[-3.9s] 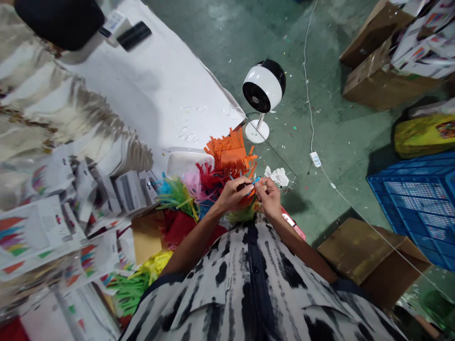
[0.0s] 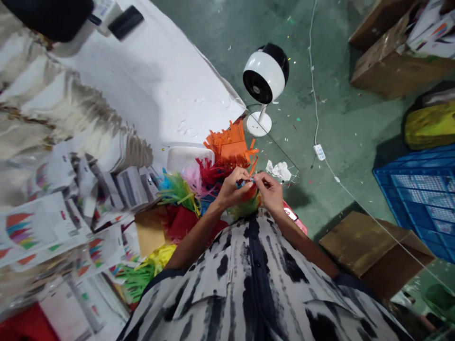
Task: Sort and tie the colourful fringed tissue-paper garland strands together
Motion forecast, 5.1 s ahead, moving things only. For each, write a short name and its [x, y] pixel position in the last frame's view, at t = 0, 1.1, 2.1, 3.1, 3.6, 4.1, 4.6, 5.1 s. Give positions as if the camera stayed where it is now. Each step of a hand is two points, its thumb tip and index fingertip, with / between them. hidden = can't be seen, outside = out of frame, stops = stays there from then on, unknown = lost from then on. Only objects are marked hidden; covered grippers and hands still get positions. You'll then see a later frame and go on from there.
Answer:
light blue tissue tassel: [242, 186] [232, 197] [235, 200] [236, 202] [235, 204] [234, 204] hidden hidden
red tissue tassel: [213, 171] [204, 168] [241, 184] [237, 189] [238, 188] [240, 187] stops
left hand: [252, 184]/[249, 184] [226, 168]/[228, 169] [245, 178]/[246, 184] [245, 176]/[241, 178] [245, 178]/[242, 180] stops
right hand: [257, 177]/[254, 181] [249, 175]/[247, 179] [248, 176]/[248, 178] [245, 176]/[249, 164] [242, 181]/[246, 166] [242, 181]/[246, 167] [243, 183]/[249, 180] [243, 184]/[250, 181]

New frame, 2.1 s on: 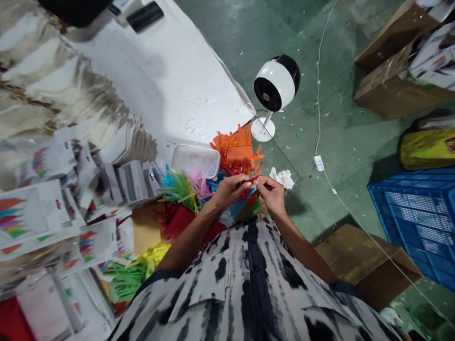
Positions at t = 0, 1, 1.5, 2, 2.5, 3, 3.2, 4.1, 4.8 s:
left hand: [252, 183]/[251, 189] [252, 181]/[247, 182] [251, 183]/[248, 184] [251, 185]/[248, 187] [252, 183]/[250, 185] [252, 182]/[251, 187] [252, 181]/[252, 185] [247, 172]/[247, 173] [258, 190]/[258, 190]
right hand: [255, 181]/[254, 183] [252, 181]/[256, 169] [248, 186]/[252, 171] [249, 186]/[252, 172] [250, 188]/[255, 185] [249, 189]/[255, 186] [250, 188]/[255, 186] [251, 186]/[252, 185] [266, 180]/[267, 184]

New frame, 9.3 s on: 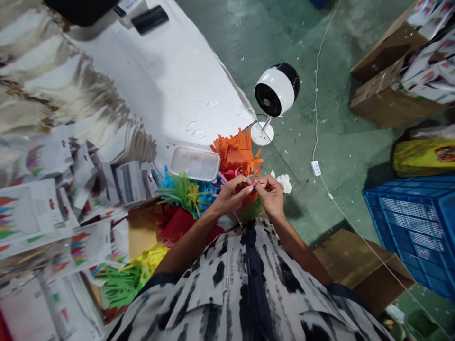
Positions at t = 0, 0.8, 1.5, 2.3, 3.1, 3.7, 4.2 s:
bunch of colourful tissue tassels: [248, 207] [246, 206] [247, 207] [239, 204] [240, 206] stops
pink tissue tassel: [242, 191] [237, 194] [244, 191] [223, 199] [233, 200] [235, 202] [237, 202]
yellow tissue tassel: [191, 193] [191, 193] [191, 193] [191, 193] [241, 182] stops
left hand: [255, 188]/[253, 189] [249, 177]/[247, 180] [254, 186]/[246, 184] [193, 216]/[200, 213] [242, 179]/[241, 179] [247, 184]/[246, 181] [246, 182]/[245, 183]
right hand: [255, 182]/[258, 188] [254, 181]/[256, 178] [254, 181]/[254, 185] [255, 181]/[257, 185] [247, 180]/[247, 184] stops

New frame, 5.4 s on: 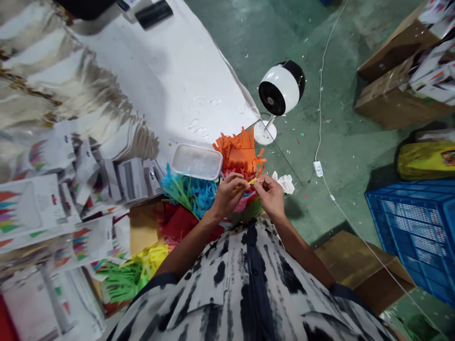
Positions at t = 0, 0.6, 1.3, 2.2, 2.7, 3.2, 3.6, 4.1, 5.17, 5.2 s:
yellow tissue tassel: [248, 185] [248, 186] [238, 196] [241, 197] [242, 197] [242, 195] [242, 195] [243, 196] [250, 194] [250, 194]
left hand: [249, 187]/[249, 189] [251, 190]/[249, 188] [247, 178]/[241, 186] [249, 179]/[245, 184] [250, 179]/[250, 186] [246, 176]/[250, 176] [246, 177]/[249, 176] [250, 180]/[252, 178] [249, 190]/[247, 183] [248, 190]/[248, 183]
right hand: [254, 183]/[258, 190] [254, 184]/[256, 191] [249, 182]/[250, 188] [250, 183]/[252, 188] [252, 182]/[251, 186] [253, 182]/[252, 185] [254, 182]/[259, 178] [254, 182]/[257, 177] [251, 186]/[251, 191] [252, 186]/[251, 190]

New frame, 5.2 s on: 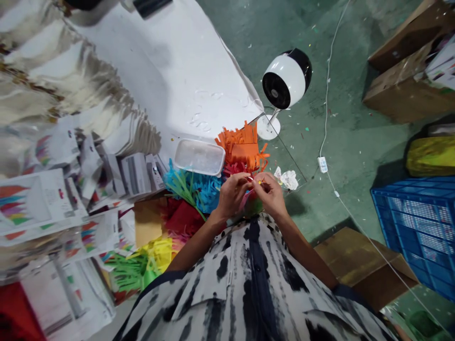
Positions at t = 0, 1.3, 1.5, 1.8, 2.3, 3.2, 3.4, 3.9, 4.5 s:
yellow tissue tassel: [252, 189] [229, 197] [229, 197] [228, 197] hidden hidden hidden hidden hidden
light green tissue tassel: [185, 188] [185, 188] [185, 188] [191, 189] [246, 178] [246, 178] [246, 177] [247, 183] [245, 184]
left hand: [251, 185]/[250, 178] [200, 209]/[203, 210] [202, 212]/[207, 212] [201, 199]/[205, 195] [246, 181]/[248, 182] [244, 174]/[246, 181] [244, 173]/[244, 181] [248, 180]/[249, 187] [240, 173]/[241, 175]

